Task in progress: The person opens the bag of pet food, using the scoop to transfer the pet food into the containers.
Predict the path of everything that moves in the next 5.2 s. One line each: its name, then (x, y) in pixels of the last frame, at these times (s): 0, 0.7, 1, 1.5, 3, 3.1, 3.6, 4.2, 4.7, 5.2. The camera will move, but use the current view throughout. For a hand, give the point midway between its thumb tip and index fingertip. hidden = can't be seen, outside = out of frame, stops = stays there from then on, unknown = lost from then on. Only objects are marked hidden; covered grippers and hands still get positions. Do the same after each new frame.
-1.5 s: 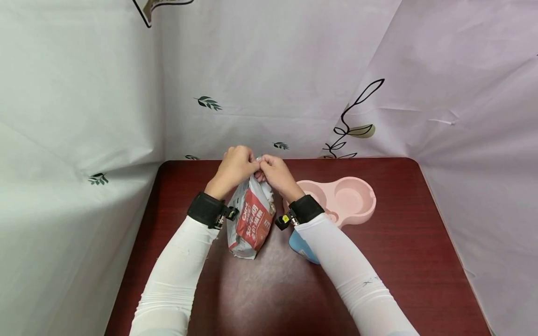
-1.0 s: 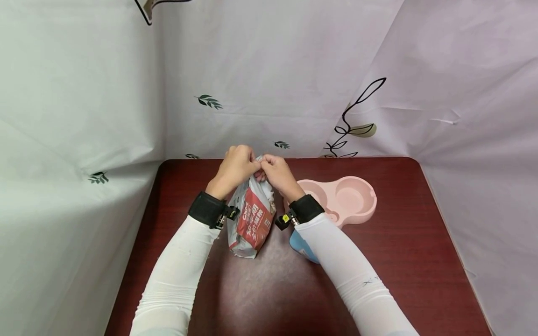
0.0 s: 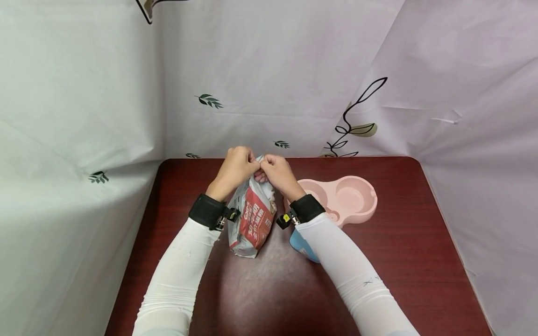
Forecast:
left hand: (252, 166) (258, 168) (259, 168) (252, 174) (249, 178) (249, 179) (248, 181) (242, 182) (252, 184) (247, 188)
right hand: (263, 166) (263, 165) (259, 167) (258, 170) (257, 176) (257, 177) (258, 180) (262, 182) (264, 183) (263, 187)

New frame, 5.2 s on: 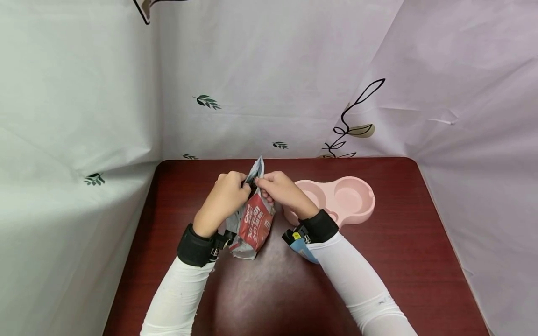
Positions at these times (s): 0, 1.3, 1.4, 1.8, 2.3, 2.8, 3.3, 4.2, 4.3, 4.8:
red and white pet food bag: (251, 213) (253, 211) (253, 211) (255, 211) (256, 212) (257, 213) (256, 211) (240, 201) (236, 198) (225, 187)
left hand: (246, 190) (238, 183) (237, 183) (233, 184) (229, 185) (229, 186) (236, 187) (220, 170) (216, 167) (204, 156)
right hand: (262, 188) (283, 190) (285, 191) (291, 192) (298, 194) (302, 195) (290, 196) (274, 193) (267, 189) (252, 179)

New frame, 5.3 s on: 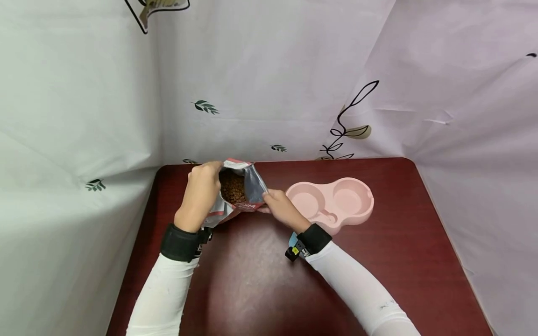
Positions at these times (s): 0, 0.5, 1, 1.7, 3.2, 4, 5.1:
red and white pet food bag: (231, 193) (235, 195) (227, 196) (221, 195) (224, 200) stops
light blue plastic scoop: (293, 241) (293, 241) (293, 241) (293, 241) (293, 241) (320, 253) (313, 264)
left hand: (219, 167) (229, 179) (225, 181) (224, 183) (240, 194) stops
right hand: (258, 194) (265, 206) (256, 210) (252, 212) (324, 235) (341, 260) (335, 277)

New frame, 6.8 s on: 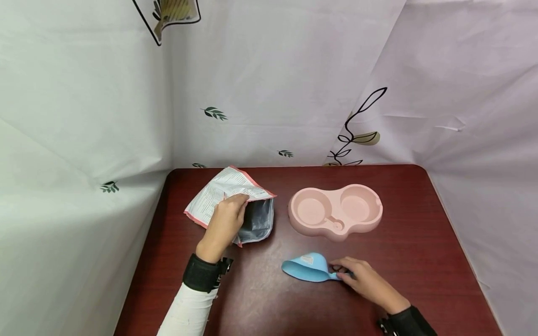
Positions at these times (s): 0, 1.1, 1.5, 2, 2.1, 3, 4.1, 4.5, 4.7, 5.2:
light blue plastic scoop: (317, 270) (315, 257) (315, 252) (313, 251) (313, 251) (311, 250) (309, 244) (302, 240) (297, 240) (286, 240)
right hand: (336, 273) (334, 262) (334, 256) (352, 248) (356, 247) (330, 275) (328, 263) (320, 259) (314, 258) (303, 256)

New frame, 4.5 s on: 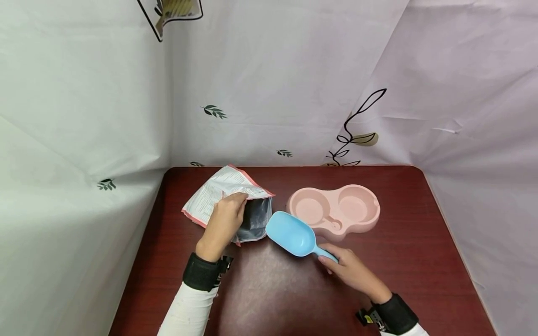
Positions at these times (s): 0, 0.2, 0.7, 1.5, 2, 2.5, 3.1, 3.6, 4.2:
light blue plastic scoop: (301, 240) (295, 240) (285, 240) (279, 232) (271, 224) (266, 221) (260, 220) (259, 220) (256, 220)
right hand: (319, 259) (313, 257) (302, 256) (296, 245) (288, 236) (281, 232) (270, 230) (267, 231) (259, 229)

